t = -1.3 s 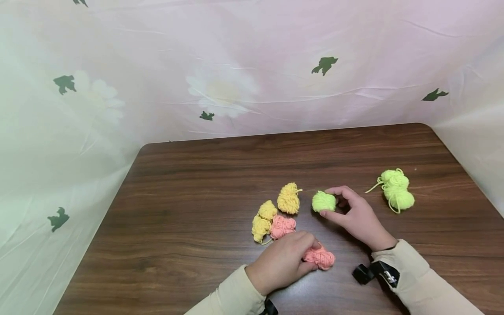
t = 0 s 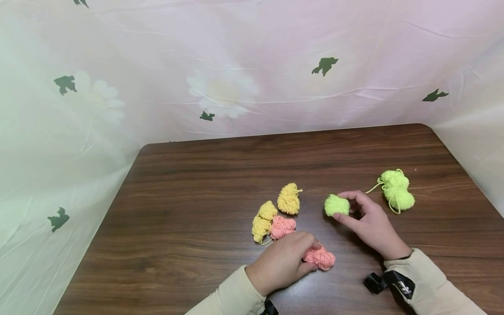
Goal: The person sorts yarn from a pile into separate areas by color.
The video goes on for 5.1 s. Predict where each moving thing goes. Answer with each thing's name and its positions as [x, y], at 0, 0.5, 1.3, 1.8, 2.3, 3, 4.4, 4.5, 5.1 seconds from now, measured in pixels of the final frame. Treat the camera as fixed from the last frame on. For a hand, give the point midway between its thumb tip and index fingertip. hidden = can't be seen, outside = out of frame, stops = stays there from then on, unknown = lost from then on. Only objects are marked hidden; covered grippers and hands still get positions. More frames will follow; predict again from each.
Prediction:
light green yarn ball: [337, 206] [339, 207] [344, 209] [348, 214] [350, 218] [358, 222] [381, 223] [383, 223] [391, 222]
right hand: [342, 208] [346, 208] [355, 208] [359, 214] [361, 218] [369, 221] [393, 222] [394, 223] [403, 223]

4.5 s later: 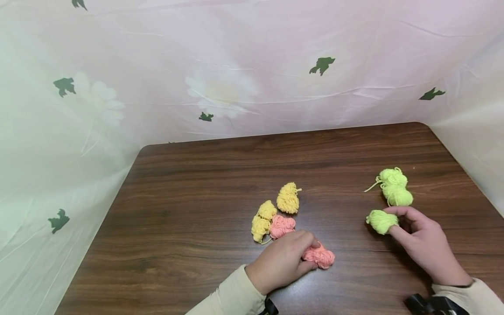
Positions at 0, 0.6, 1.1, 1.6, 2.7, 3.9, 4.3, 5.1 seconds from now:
light green yarn ball: [382, 221] [389, 220] [394, 220] [401, 219] [404, 219] [401, 211] stops
right hand: [393, 220] [401, 221] [406, 221] [408, 221] [408, 219] [409, 214] [410, 214] [422, 209]

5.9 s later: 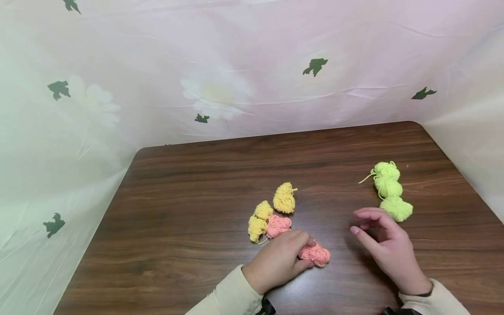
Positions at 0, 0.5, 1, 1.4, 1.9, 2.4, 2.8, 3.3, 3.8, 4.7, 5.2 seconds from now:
left hand: [320, 259] [320, 259] [320, 259] [318, 259] [317, 260] [321, 257] [313, 250] [295, 239] [278, 229] [267, 227] [265, 233]
right hand: [363, 226] [345, 237] [328, 248] [318, 255] stops

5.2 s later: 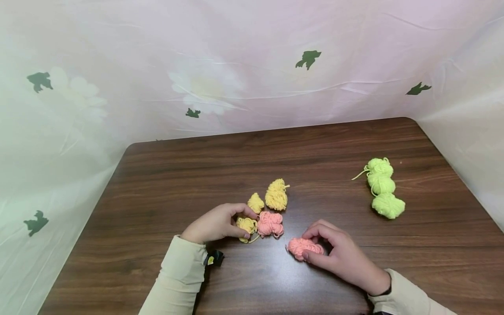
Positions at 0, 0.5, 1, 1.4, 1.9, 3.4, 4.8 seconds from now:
small yellow yarn bundle: [247, 227] [247, 229] [246, 227] [244, 227] [237, 220] [195, 190] [167, 188]
left hand: [257, 231] [255, 236] [255, 232] [255, 233] [248, 225] [202, 191] [173, 188]

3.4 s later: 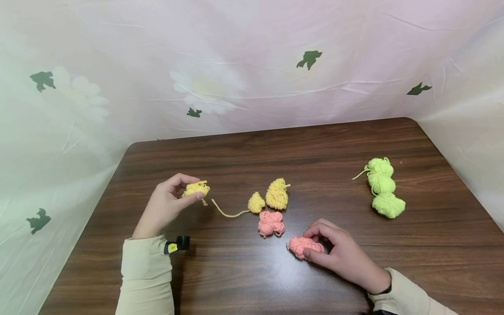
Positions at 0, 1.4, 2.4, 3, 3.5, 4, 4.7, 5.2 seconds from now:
small yellow yarn bundle: [196, 189] [169, 187] [164, 188] [163, 189] [163, 191] [164, 191] stops
left hand: [203, 190] [174, 187] [165, 185] [163, 189] [162, 189] [163, 190] [159, 186] [160, 182]

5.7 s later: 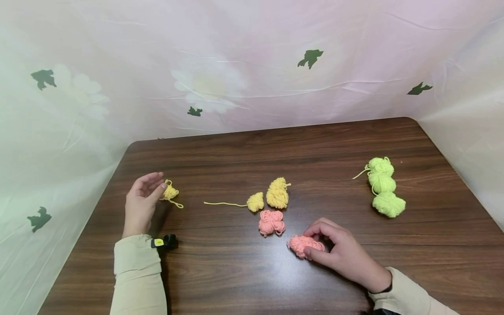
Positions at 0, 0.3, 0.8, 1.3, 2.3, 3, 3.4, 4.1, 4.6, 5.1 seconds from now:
left hand: [164, 179] [166, 179] [174, 181] [183, 181] [201, 184] [212, 188] [218, 190] [225, 192] [235, 196] [243, 200]

